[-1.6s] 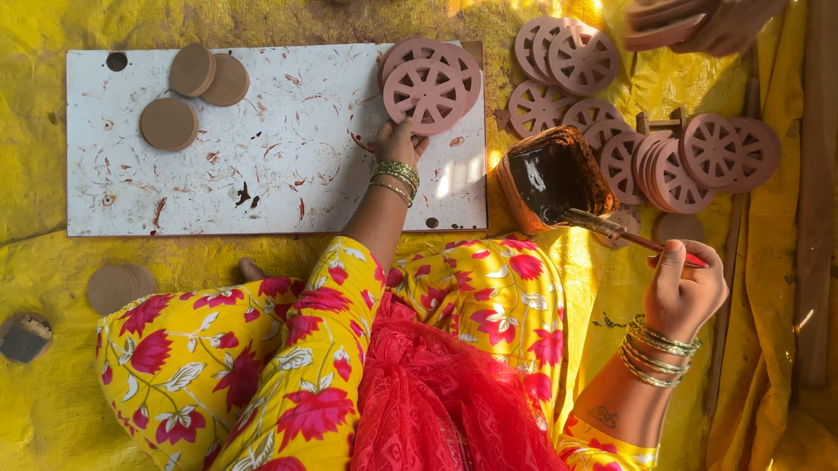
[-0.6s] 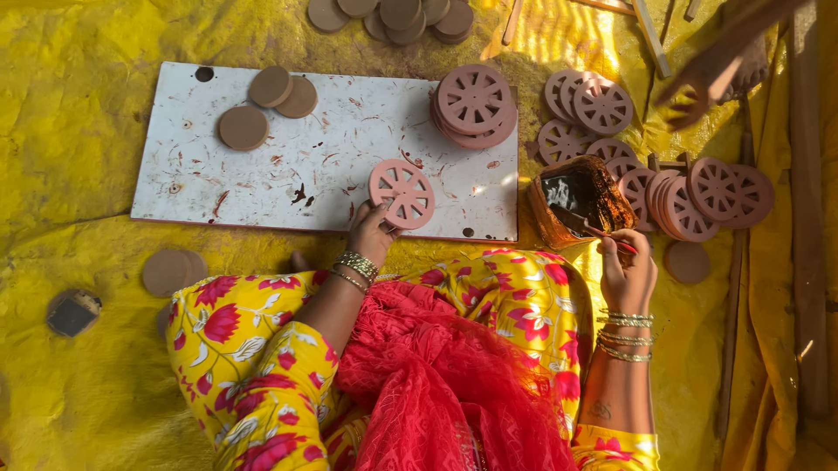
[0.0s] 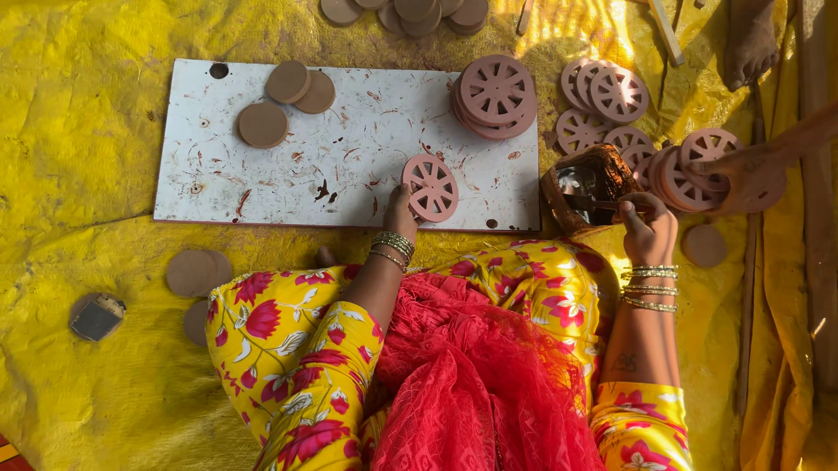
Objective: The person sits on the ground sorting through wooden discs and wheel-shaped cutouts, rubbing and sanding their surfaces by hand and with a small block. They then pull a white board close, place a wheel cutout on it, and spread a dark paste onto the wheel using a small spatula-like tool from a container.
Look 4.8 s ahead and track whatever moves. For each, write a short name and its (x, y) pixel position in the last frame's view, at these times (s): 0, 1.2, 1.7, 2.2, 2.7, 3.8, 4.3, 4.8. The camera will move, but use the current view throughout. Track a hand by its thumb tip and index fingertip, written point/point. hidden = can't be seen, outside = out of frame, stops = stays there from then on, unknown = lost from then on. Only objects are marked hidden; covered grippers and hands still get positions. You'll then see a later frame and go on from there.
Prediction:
red-handled brush: (615, 204) (622, 209) (623, 213) (632, 211) (633, 209) (470, 178) (465, 175) (441, 194)
left hand: (404, 181)/(411, 176) (413, 189)/(416, 182) (413, 192)/(415, 186) (417, 198)/(415, 182) (416, 204)/(413, 182) (418, 199)/(410, 178) (408, 196)/(403, 175) (405, 194)/(401, 173)
right hand: (623, 202)/(622, 200) (643, 206)/(639, 207) (653, 215)/(649, 213) (669, 216)/(663, 215) (661, 211)/(654, 211) (506, 166)/(495, 171) (498, 169)/(489, 170) (450, 206)/(452, 200)

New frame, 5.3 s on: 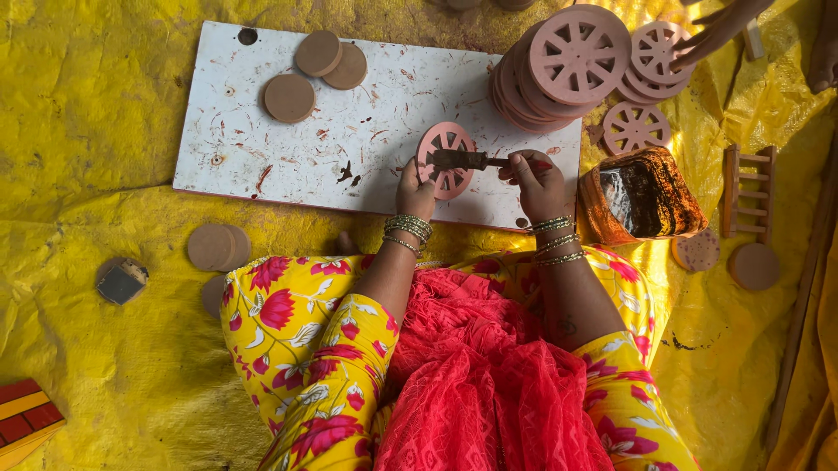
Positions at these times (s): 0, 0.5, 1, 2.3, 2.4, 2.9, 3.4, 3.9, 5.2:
small pink spoked wheel: (446, 160) (444, 160) (442, 161) (432, 151) (431, 152) (436, 157) (449, 163) (450, 162) (443, 150)
red-handled brush: (488, 161) (470, 171) (475, 157) (471, 167) (492, 163) (489, 166) (503, 151) (493, 151) (465, 192)
right hand: (517, 157)/(511, 160) (490, 175)/(488, 173) (494, 165)/(496, 162) (495, 168)/(494, 167) (508, 160)/(507, 159) (505, 162)/(503, 162) (523, 150)/(519, 149) (514, 153)/(510, 151) (472, 211)/(471, 204)

